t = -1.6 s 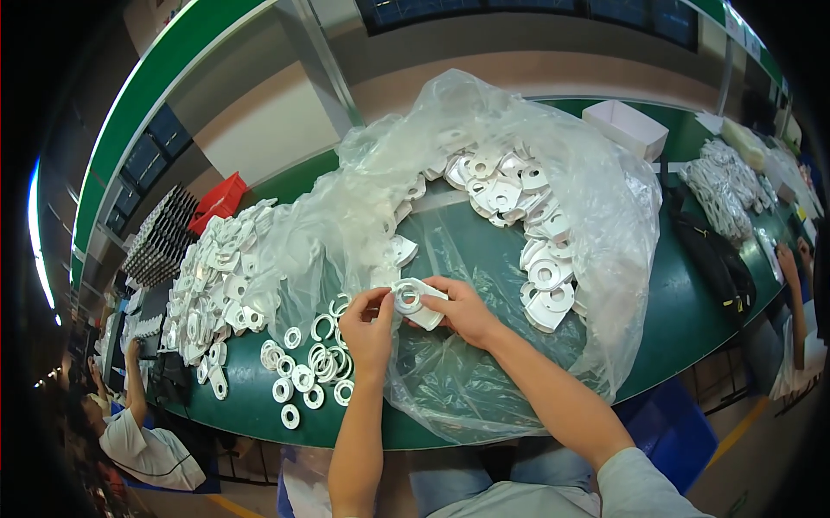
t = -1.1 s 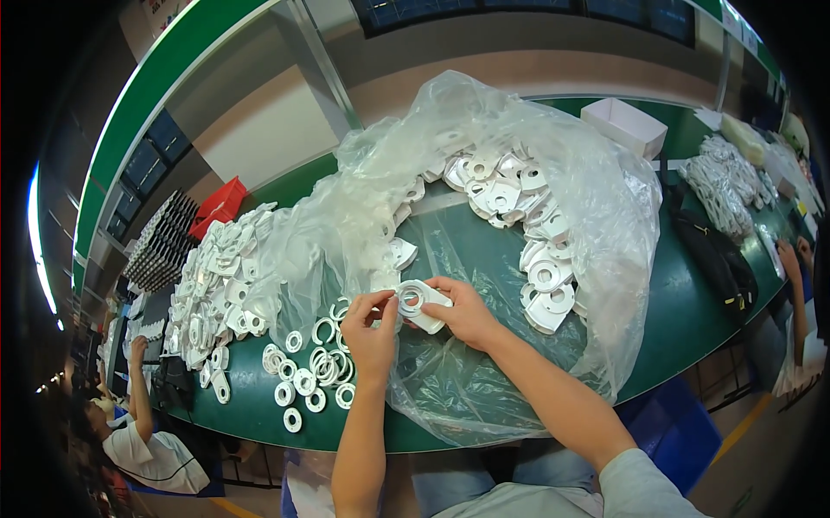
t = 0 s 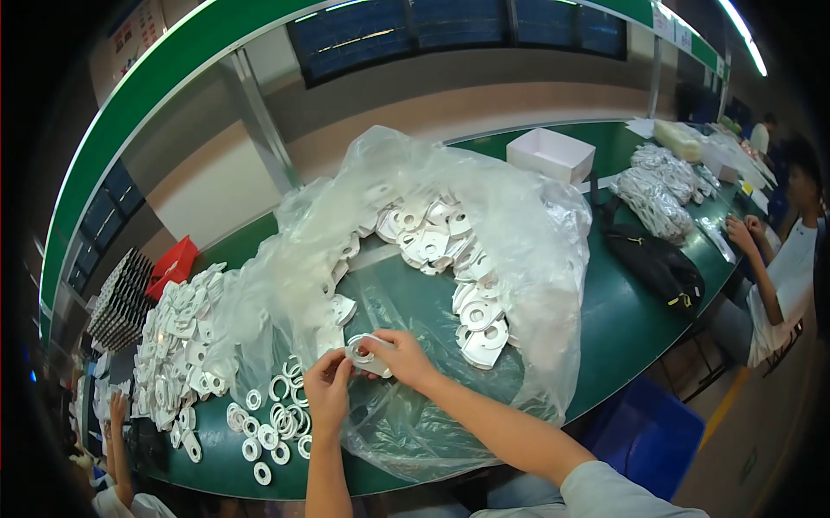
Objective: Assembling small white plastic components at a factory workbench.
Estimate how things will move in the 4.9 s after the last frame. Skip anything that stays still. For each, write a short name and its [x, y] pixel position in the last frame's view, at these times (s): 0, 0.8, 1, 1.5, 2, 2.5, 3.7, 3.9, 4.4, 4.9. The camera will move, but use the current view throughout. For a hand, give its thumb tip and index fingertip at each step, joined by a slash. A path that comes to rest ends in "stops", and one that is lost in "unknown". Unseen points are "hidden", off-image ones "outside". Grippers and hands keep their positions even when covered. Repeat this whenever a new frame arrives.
white plastic plate with hole: [370, 355] [371, 370] [368, 365] [368, 362] [230, 376] hidden hidden hidden hidden hidden
white split ring: [362, 348] [363, 365] [361, 360] [357, 356] [218, 376] hidden hidden hidden hidden hidden
white split ring: hidden hidden hidden hidden [363, 346] [363, 346] [376, 365] [372, 367] stops
left hand: [348, 359]/[350, 353] [350, 360]/[350, 355] [358, 361]/[354, 350] [347, 357]/[348, 346] [211, 369]/[211, 364] [310, 338]/[312, 327] [367, 357]/[365, 354] [369, 359]/[367, 356] [358, 357]/[355, 352] [288, 391]/[281, 382]
right hand: [364, 340]/[360, 350] [362, 349]/[367, 362] [364, 344]/[368, 360] [367, 359]/[363, 360] [377, 349]/[369, 344] [366, 357]/[361, 358] [388, 356]/[382, 350] [387, 361]/[382, 353] [428, 347]/[416, 335] [476, 331]/[445, 304]

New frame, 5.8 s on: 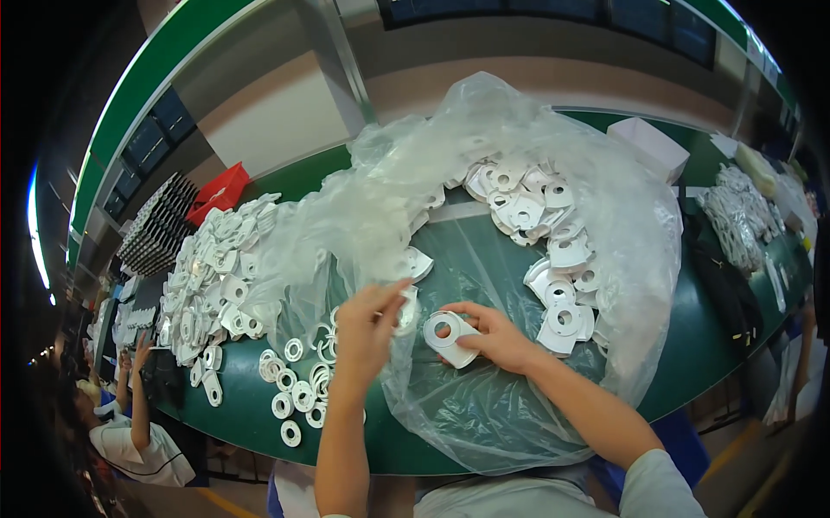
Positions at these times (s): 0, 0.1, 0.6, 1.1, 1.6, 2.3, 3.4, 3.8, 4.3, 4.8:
white plastic plate with hole: [451, 338] [448, 338] [456, 344] [457, 338] [458, 332] [467, 330] [216, 341] [245, 329] [293, 308] [361, 281]
white split ring: [422, 320] [434, 317] [445, 334] [447, 325] [448, 319] [459, 316] hidden hidden hidden hidden
left hand: [396, 301]/[395, 285] [425, 310]/[424, 295] [444, 322]/[444, 311] [442, 327]/[445, 306] [435, 320]/[437, 310] [443, 326]/[444, 310] [204, 334]/[203, 330] [245, 325]/[236, 326] [262, 323]/[250, 332] [336, 305]/[329, 296]
right hand: [458, 337]/[442, 313] [460, 346]/[442, 314] [461, 351]/[442, 323] [460, 342]/[448, 313] [460, 337]/[449, 317] [467, 317]/[454, 321] [460, 323]/[448, 339] [460, 328]/[452, 346] [465, 323]/[461, 342] [495, 291]/[476, 309]

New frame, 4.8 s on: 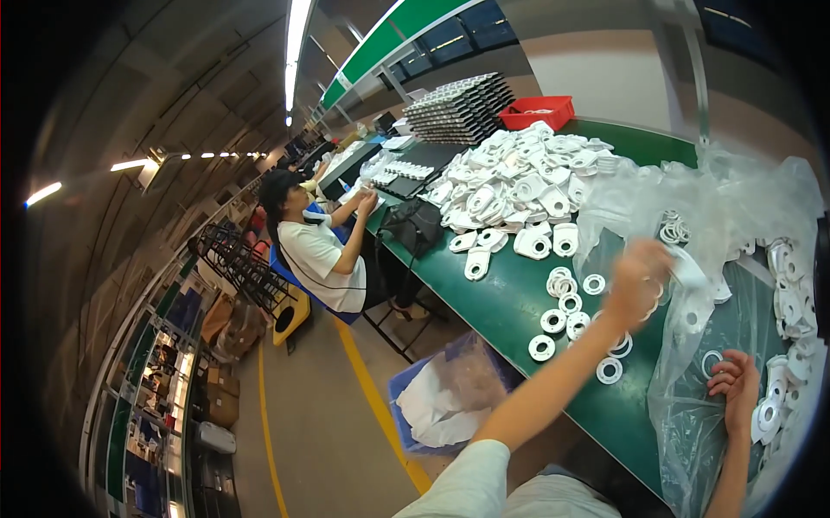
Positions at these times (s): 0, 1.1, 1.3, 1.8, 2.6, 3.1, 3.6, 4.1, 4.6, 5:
white plastic plate with hole: [685, 269] [717, 358] [715, 358] [714, 360] [713, 357] [583, 245] hidden hidden hidden hidden
white plastic plate with hole: [711, 286] [711, 286] [711, 286] [711, 286] [711, 286] [711, 286] [711, 286] [724, 333] [702, 345] [715, 344]
white plastic washer: hidden [562, 319] [556, 326] [709, 349] [714, 344] hidden hidden hidden hidden hidden
left hand: [659, 274]/[662, 263] [567, 327]/[570, 311] [559, 332]/[562, 318] [705, 339]/[707, 336] [702, 338]/[709, 324] [568, 226]/[570, 219] [688, 288]/[686, 279] [715, 347]/[724, 340] [711, 323]/[712, 313] [691, 338]/[692, 328]
right hand: [746, 351]/[724, 355] [713, 366]/[711, 349] [713, 366]/[711, 350] [708, 368]/[708, 350] [715, 359]/[707, 350] [720, 356]/[705, 355] [711, 360]/[701, 360] [728, 351]/[722, 332] [714, 362]/[710, 344] [725, 352]/[718, 347]

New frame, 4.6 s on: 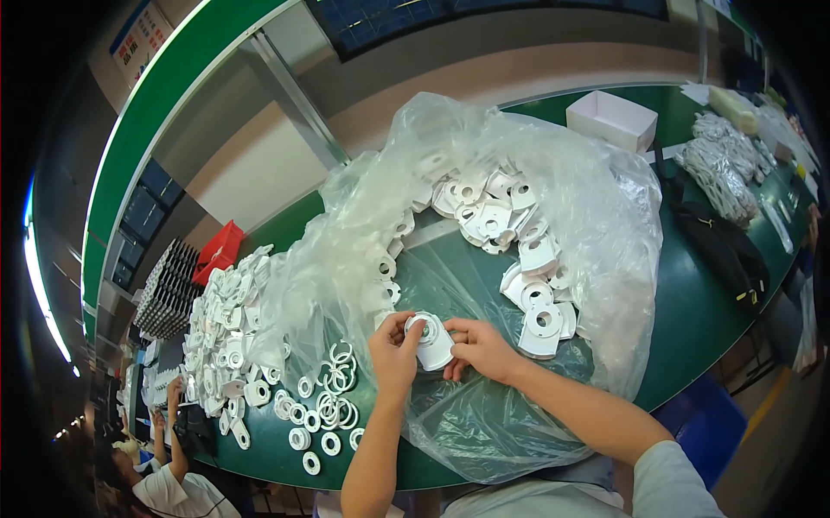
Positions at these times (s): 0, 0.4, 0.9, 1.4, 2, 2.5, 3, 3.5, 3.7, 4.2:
white split ring: [428, 360] [428, 360] [391, 330] [387, 324] [412, 346] [417, 351] [422, 353] [429, 334] stops
white plastic plate with hole: [431, 341] [437, 331] [439, 329] [437, 335] [435, 353] [433, 359] [439, 360] [443, 343] stops
white plastic washer: [423, 329] [431, 319] [435, 317] [431, 323] [426, 342] [423, 351] [428, 353] [432, 333] stops
left hand: [418, 322]/[414, 312] [416, 346]/[411, 337] [374, 330]/[378, 320] [376, 326]/[375, 311] [407, 333]/[403, 328] [424, 338]/[422, 333] [424, 338]/[422, 332] [413, 333]/[416, 322] stops
right hand: [447, 346]/[432, 337] [448, 331]/[442, 330] [451, 329]/[444, 326] [448, 336]/[440, 332] [446, 357]/[433, 345] [444, 362]/[431, 351] [438, 364]/[434, 354] [441, 345]/[437, 338] stops

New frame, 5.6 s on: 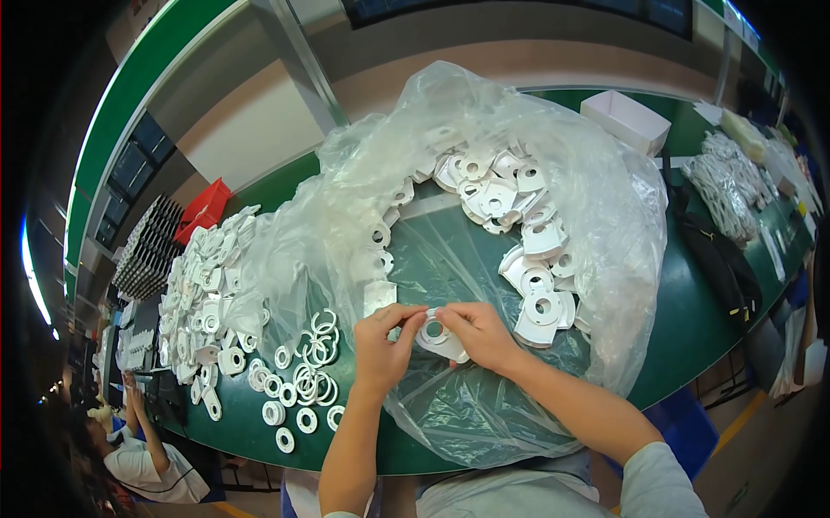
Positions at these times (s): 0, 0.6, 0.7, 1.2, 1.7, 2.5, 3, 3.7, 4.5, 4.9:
white split ring: [434, 328] [431, 308] [433, 306] [428, 308] [431, 300] hidden hidden hidden hidden hidden
white plastic plate with hole: [444, 337] [436, 314] [437, 313] [431, 313] [440, 310] hidden hidden hidden hidden hidden
white plastic washer: [434, 329] hidden hidden hidden [432, 300] hidden hidden hidden hidden hidden
white plastic plate with hole: hidden hidden hidden hidden hidden hidden hidden [491, 265] [401, 335] [408, 336]
white plastic washer: hidden hidden hidden hidden hidden hidden hidden [273, 406] [377, 351] [396, 344]
left hand: [419, 316]/[421, 308] [421, 321]/[423, 305] [422, 325]/[424, 309] [418, 317]/[417, 298] [431, 319]/[432, 300] [206, 299]/[187, 284] [480, 407]/[493, 379] [286, 402]/[278, 388] [351, 346]/[352, 339] [381, 337]/[375, 318]
right hand: [440, 312]/[438, 331] [447, 322]/[439, 307] [446, 328]/[437, 310] [444, 315]/[436, 308] [446, 318]/[438, 292] [436, 331]/[431, 326] [514, 269]/[496, 257] [516, 253]/[505, 241] [428, 330]/[420, 314] [430, 330]/[422, 317]

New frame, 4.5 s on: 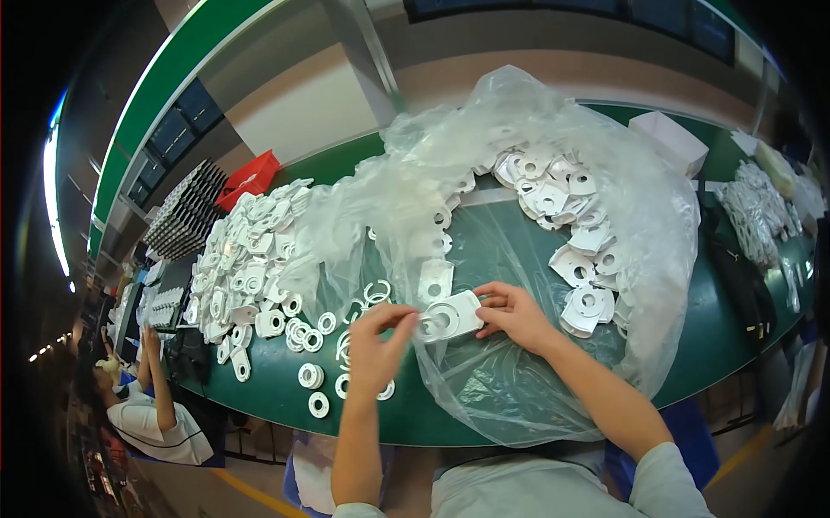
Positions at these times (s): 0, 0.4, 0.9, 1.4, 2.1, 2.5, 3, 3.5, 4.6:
white plastic plate with hole: [453, 315] [461, 315] [457, 318] [460, 316] [457, 316] [456, 314] [455, 311] [459, 312] [477, 308]
white plastic washer: [431, 325] [449, 321] [444, 324] [447, 321] [444, 321] [444, 317] [442, 314] [446, 315] [467, 301]
white split ring: hidden hidden hidden [376, 293] [383, 282] [438, 311] [441, 312] [446, 315] [467, 298]
left hand: [406, 318]/[408, 311] [436, 313]/[432, 294] [434, 319]/[430, 302] [373, 301]/[368, 293] [379, 274]/[379, 264] [428, 292]/[433, 288] [433, 296]/[438, 293] [443, 300]/[446, 295] [451, 306]/[455, 291]

